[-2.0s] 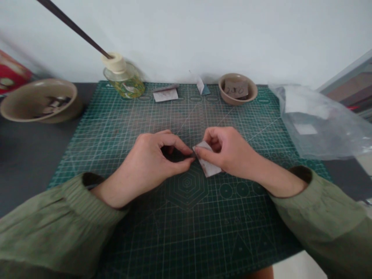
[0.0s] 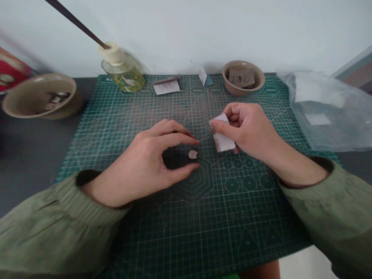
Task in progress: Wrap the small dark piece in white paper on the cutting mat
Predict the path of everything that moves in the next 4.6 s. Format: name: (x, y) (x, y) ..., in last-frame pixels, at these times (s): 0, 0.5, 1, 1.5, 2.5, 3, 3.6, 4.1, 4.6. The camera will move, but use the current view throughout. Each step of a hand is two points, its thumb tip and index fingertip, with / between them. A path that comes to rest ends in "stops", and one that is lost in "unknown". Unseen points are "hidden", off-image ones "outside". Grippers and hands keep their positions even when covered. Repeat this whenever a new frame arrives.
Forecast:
folded white paper: (223, 134) (222, 136) (221, 138) (212, 152) (215, 150) (210, 152) (207, 156) (210, 157) (210, 159)
small dark piece: (193, 154) (191, 143) (197, 146) (197, 148) (195, 145) (195, 148) (191, 150) (193, 151) (194, 152)
left hand: (197, 162)/(201, 149) (196, 150)/(192, 141) (192, 150)/(197, 146) (195, 151)/(194, 150) (191, 150)/(196, 145) (194, 151)/(196, 150) (192, 153)/(191, 156) (195, 154)/(196, 155) (194, 155)/(194, 157)
right hand: (206, 126)/(220, 127) (202, 127)/(220, 129) (202, 132)/(218, 132) (195, 151)/(212, 145) (197, 149)/(213, 144) (193, 151)/(210, 146) (190, 154)/(207, 149) (192, 155)/(207, 150) (194, 156)/(209, 154)

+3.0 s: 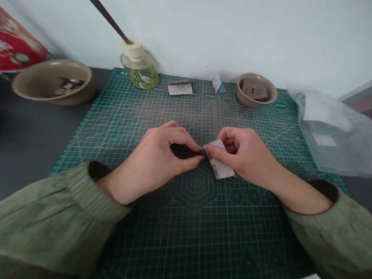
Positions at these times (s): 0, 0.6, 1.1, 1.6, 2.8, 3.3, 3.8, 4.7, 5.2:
folded white paper: (219, 160) (216, 163) (219, 164) (219, 167) (222, 167) (220, 165) (221, 165) (219, 169) (229, 148)
left hand: (201, 156)/(204, 156) (199, 158)/(198, 160) (203, 159)/(203, 161) (201, 160)/(201, 162) (201, 161)/(202, 163) (201, 161)/(201, 163) (203, 161)/(202, 163) (201, 162)/(202, 163) (201, 160)/(204, 158)
right hand: (202, 156)/(220, 153) (199, 159)/(216, 156) (200, 160)/(216, 157) (202, 162)/(218, 161) (205, 162)/(220, 162) (205, 161)/(219, 160) (206, 160)/(219, 159) (204, 164)/(217, 164) (211, 141)/(227, 142)

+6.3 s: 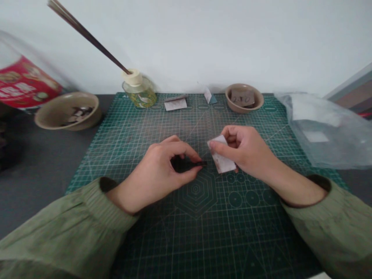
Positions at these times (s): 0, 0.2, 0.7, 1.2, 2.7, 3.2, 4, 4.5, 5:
folded white paper: (222, 154) (220, 164) (223, 153) (221, 161) (215, 172) (215, 173) (218, 174) stops
left hand: (198, 167)/(200, 164) (198, 167)/(199, 163) (211, 180)/(211, 171) (202, 171)/(198, 167) stops
right hand: (206, 151)/(220, 150) (203, 162)/(218, 158) (206, 147)/(223, 147) (204, 159)/(218, 157) (202, 167)/(213, 167) (201, 167)/(213, 168) (205, 170)/(215, 170) (206, 164)/(216, 166) (207, 164)/(215, 164)

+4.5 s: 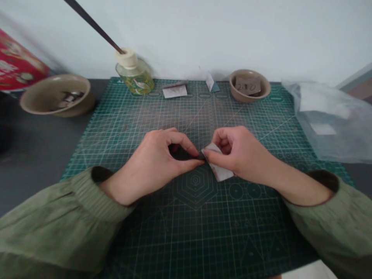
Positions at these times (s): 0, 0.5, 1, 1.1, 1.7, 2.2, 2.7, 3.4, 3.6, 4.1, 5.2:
folded white paper: (219, 163) (221, 164) (226, 148) (226, 144) (228, 142) (227, 148) (225, 158) (222, 160) (222, 160) (218, 163) (219, 162)
left hand: (201, 161)/(197, 158) (203, 161)/(198, 158) (201, 159)/(202, 157) (203, 163)/(207, 161) (204, 160)/(208, 153) (200, 158)/(204, 152) (198, 158)/(205, 154) (196, 157)/(199, 151) (197, 158)/(201, 155) stops
right hand: (207, 156)/(217, 157) (208, 155)/(216, 156) (214, 142)/(224, 142) (215, 139)/(226, 138) (216, 137)/(225, 138) (214, 142)/(224, 143) (208, 156)/(224, 152) (205, 159)/(223, 154) (206, 159)/(223, 154) (202, 162)/(217, 156) (206, 156)/(216, 156)

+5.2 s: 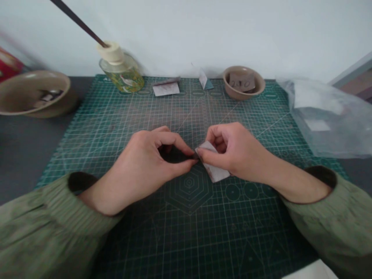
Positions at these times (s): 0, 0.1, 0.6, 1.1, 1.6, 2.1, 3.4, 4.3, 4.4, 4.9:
folded white paper: (213, 162) (216, 164) (213, 165) (215, 165) (215, 164) (213, 164) (219, 158) (219, 157) (219, 157) (214, 161)

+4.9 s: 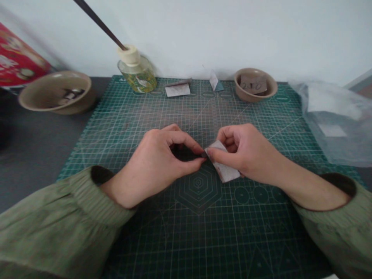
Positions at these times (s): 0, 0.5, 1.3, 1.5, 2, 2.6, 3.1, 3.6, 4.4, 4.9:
folded white paper: (223, 161) (220, 159) (223, 163) (220, 163) (224, 166) (221, 158) (228, 155) (221, 162) (223, 166) (223, 161)
right hand: (208, 159)/(219, 157) (207, 156)/(219, 156) (207, 157)/(219, 156) (206, 157)/(219, 156) (207, 160)/(219, 160) (209, 153)/(220, 154) (211, 151)/(225, 150) (206, 160)/(220, 157) (207, 160)/(220, 159) (208, 155)/(221, 156)

